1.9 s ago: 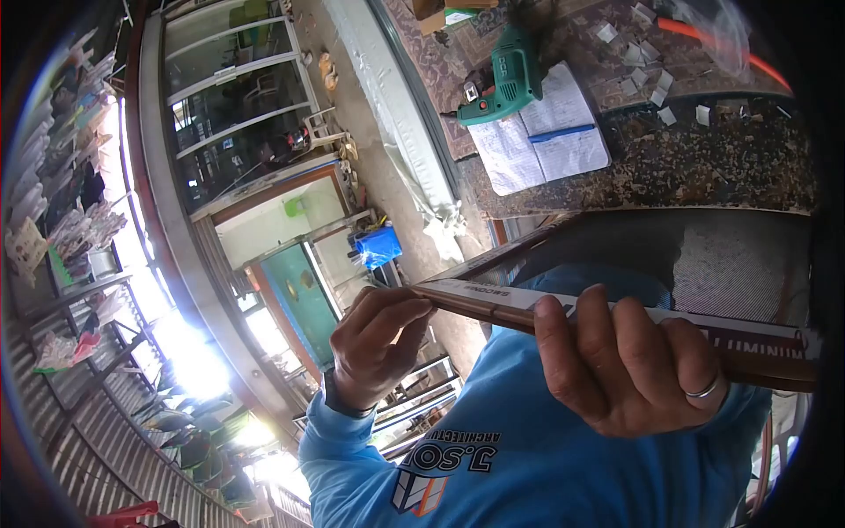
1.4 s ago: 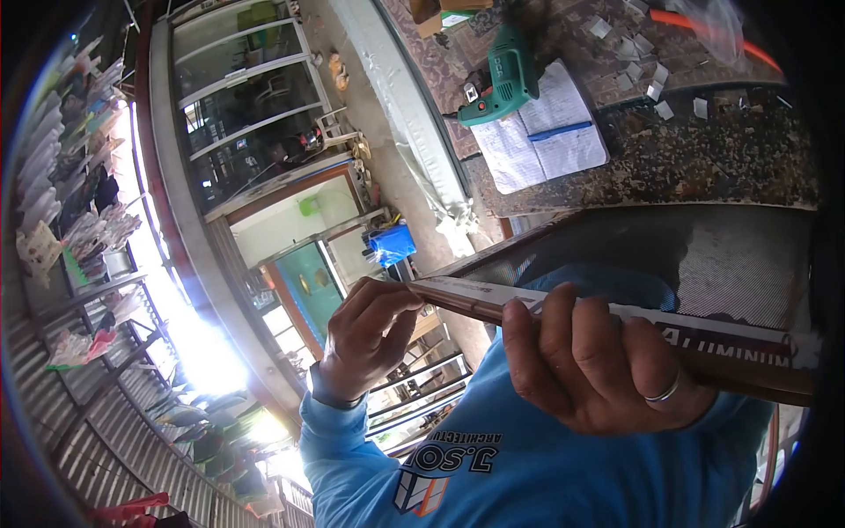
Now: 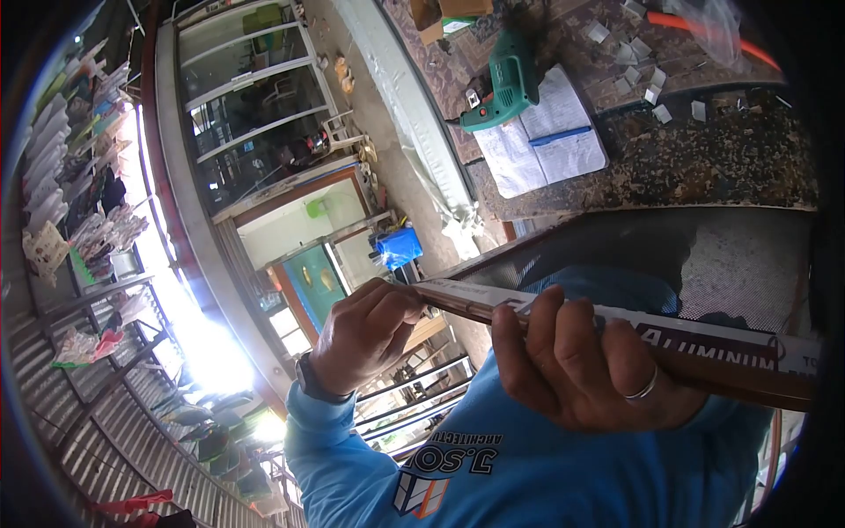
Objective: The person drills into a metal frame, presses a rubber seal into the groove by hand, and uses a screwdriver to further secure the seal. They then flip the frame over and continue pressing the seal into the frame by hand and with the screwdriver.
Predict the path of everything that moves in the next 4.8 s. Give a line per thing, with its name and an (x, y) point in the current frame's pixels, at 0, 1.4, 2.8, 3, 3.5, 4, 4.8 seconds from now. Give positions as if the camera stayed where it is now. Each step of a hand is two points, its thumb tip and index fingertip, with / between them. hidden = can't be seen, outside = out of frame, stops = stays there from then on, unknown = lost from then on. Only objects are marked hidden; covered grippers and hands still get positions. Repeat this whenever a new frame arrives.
brown aluminum frame with mesh screen: (634, 261) (632, 263) (616, 264) (620, 264) (608, 259) (611, 258) (620, 262)
left hand: (417, 308)/(410, 313) (420, 298)/(417, 286) (417, 288)/(420, 284) (413, 293)/(417, 291) (405, 307)/(419, 297) (409, 304)/(421, 292) (414, 297)/(415, 293)
right hand: (522, 329)/(515, 310) (524, 328)/(514, 306) (528, 316)/(522, 302) (516, 319)/(506, 295) (509, 324)/(508, 296) (524, 316)/(517, 304) (517, 333)/(510, 306)

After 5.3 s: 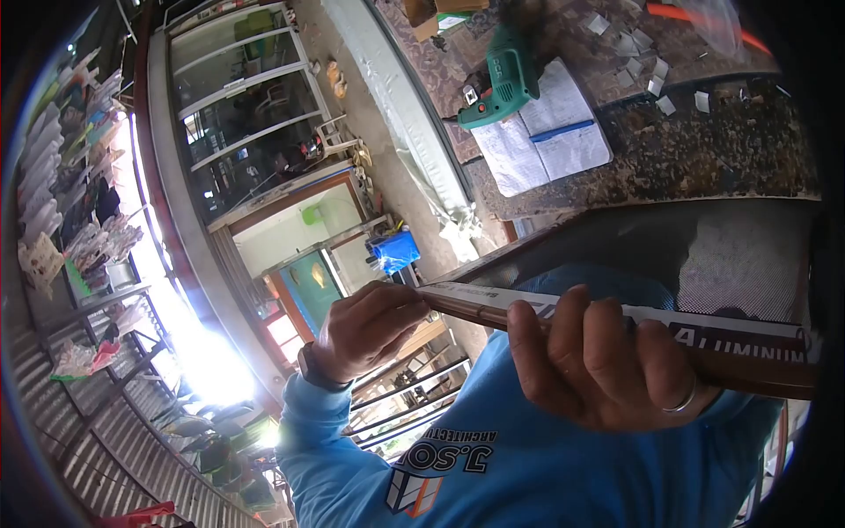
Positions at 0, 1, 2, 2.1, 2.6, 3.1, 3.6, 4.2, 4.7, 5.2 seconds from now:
brown aluminum frame with mesh screen: (634, 259) (645, 259) (637, 258) (638, 258) (651, 260) (655, 259) (666, 258) (565, 298) (476, 247) (476, 243)
left hand: (418, 314)/(425, 304) (419, 317)/(417, 315) (425, 310)/(408, 323) (426, 311)/(407, 324) (425, 313)/(407, 323) (430, 311)/(405, 321) (429, 305)/(416, 298) (408, 318)/(410, 307) (421, 308)/(412, 302) (430, 304)/(418, 301)
right hand: (540, 322)/(533, 311) (535, 336)/(526, 311) (535, 321)/(530, 315) (531, 325)/(527, 314) (530, 347)/(506, 349) (596, 357)/(611, 360) (589, 349)/(600, 355) (606, 26)/outside (572, 36)/(573, 26) outside

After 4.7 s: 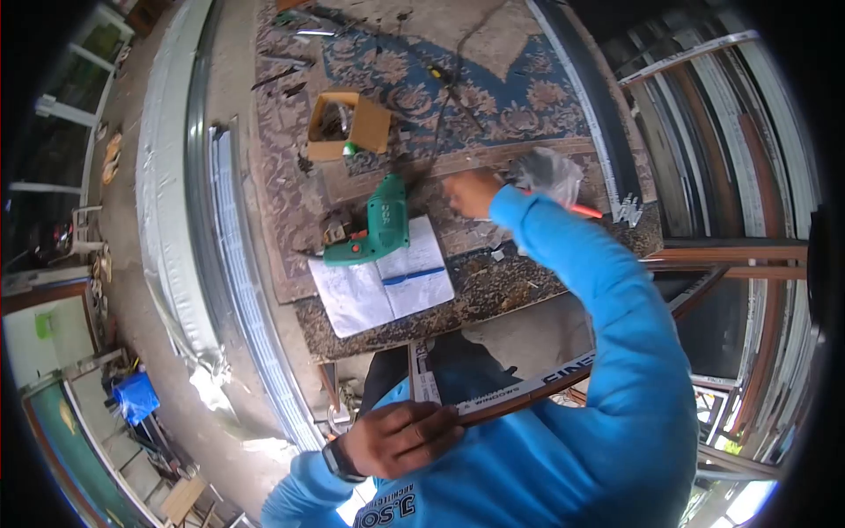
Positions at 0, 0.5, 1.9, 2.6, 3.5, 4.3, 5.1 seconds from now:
brown aluminum frame with mesh screen: (535, 350) (520, 351) (564, 402) (547, 356) (527, 356) stops
file-like tool with black and yellow handle: (449, 90) (457, 96) (560, 172) hidden hidden hidden hidden
left hand: (435, 438)/(458, 427) (442, 431)/(458, 425) (451, 441)/(464, 442) (452, 434)/(463, 426) (447, 440)/(458, 427) (457, 435)/(467, 423) (458, 433)/(466, 423)
right hand: (454, 202)/(454, 194) (469, 128)/(475, 123) (604, 193)/(603, 198) (738, 304)/(731, 297) (706, 298)/(698, 291) stops

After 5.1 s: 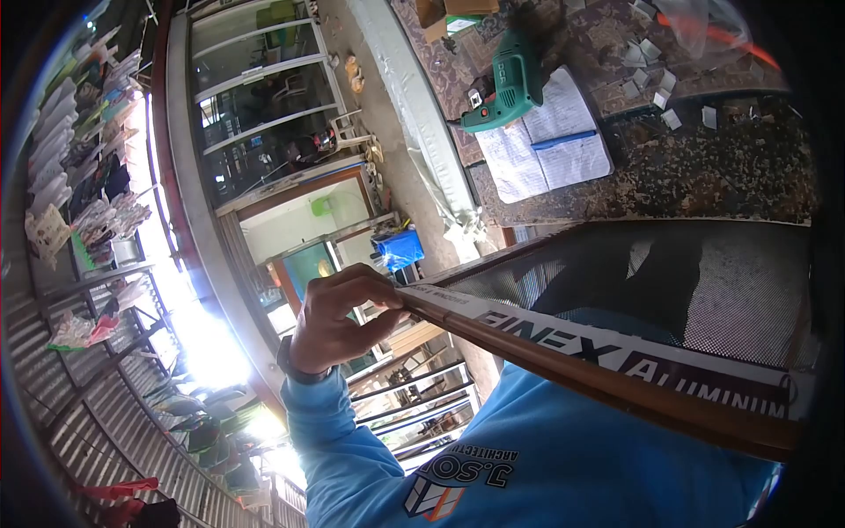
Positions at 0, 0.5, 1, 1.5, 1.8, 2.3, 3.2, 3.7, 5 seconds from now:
brown aluminum frame with mesh screen: (621, 288) (618, 289) (569, 314) (489, 402) (477, 410) (438, 419) (431, 422) (406, 403) (421, 407)
file-like tool with black and yellow handle: hidden hidden outside (236, 342) (246, 334) (251, 334) (254, 332) (260, 346) (275, 358)
left hand: (399, 310)/(397, 302) (400, 306)/(398, 298) (412, 302)/(399, 310) (418, 299)/(398, 310) (416, 298)/(402, 311) (425, 298)/(408, 311) (417, 310)/(391, 313) (317, 329)/(296, 323) (202, 401)/(222, 361)

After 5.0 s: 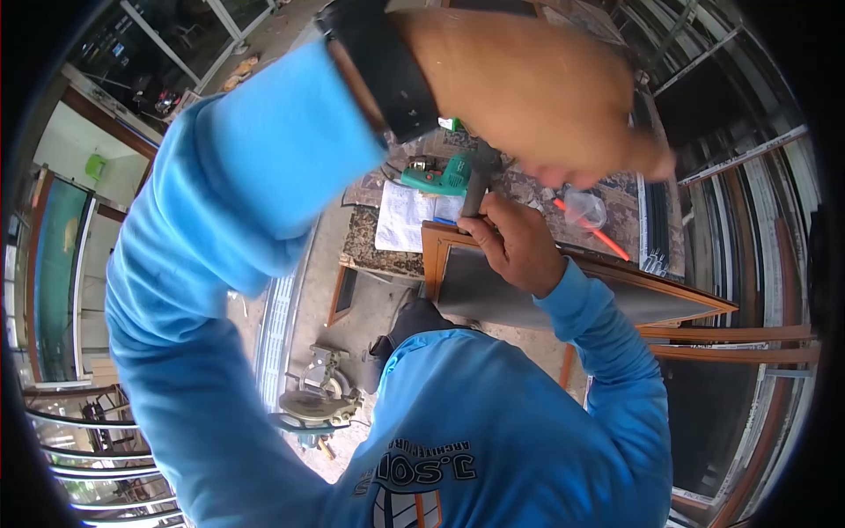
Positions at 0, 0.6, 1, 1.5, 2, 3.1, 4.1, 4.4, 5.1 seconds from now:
brown aluminum frame with mesh screen: (535, 293) (530, 303) (554, 253) (547, 238) (562, 244) (492, 319) stops
file-like tool with black and yellow handle: (482, 169) (385, 140) (472, 163) (503, 153) (496, 148) hidden hidden hidden hidden
left hand: (603, 125)/(520, 105) (367, 156)/(379, 146) (465, 179)/(463, 171) (499, 177)/(499, 169) (428, 210)/(434, 200) (459, 243)/(443, 224) stops
right hand: (464, 220)/(471, 213) (464, 255)/(456, 229) (467, 242)/(454, 214) (470, 250)/(459, 223) (473, 241)/(465, 212) (468, 247)/(455, 219) stops

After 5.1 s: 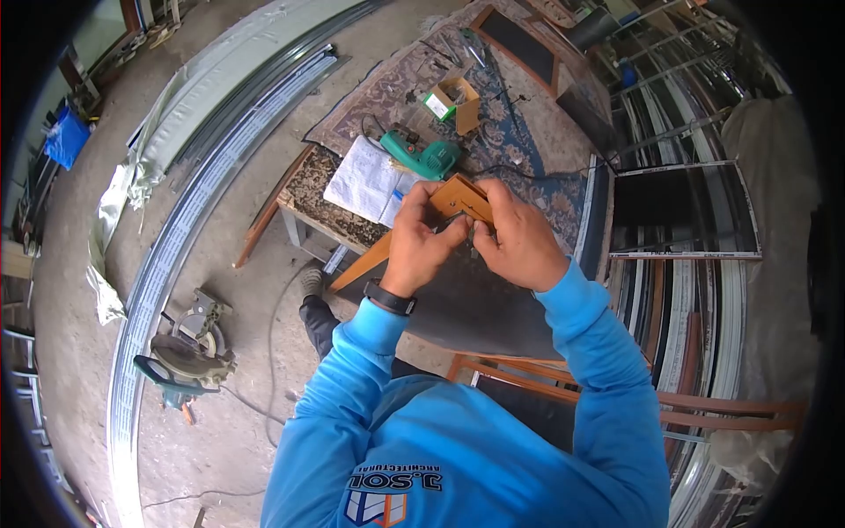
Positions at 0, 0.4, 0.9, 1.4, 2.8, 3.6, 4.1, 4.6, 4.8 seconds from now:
brown aluminum frame with mesh screen: (469, 306) (469, 306) (469, 303) (513, 306) (544, 482) outside (558, 433) (552, 430) (553, 403)
left hand: (467, 220)/(451, 191) (468, 219)/(452, 193) (453, 217)/(445, 186) (448, 220)/(441, 191) (348, 362)/(331, 310) (107, 302)/(116, 266) unknown
right hand: (481, 225)/(480, 187) (483, 226)/(480, 187) (478, 222)/(481, 187) (506, 252)/(525, 205) (560, 475)/(579, 469) (691, 515)/(699, 501) (543, 410)/(530, 387) (600, 418)/(615, 404) (608, 383)/(649, 378)

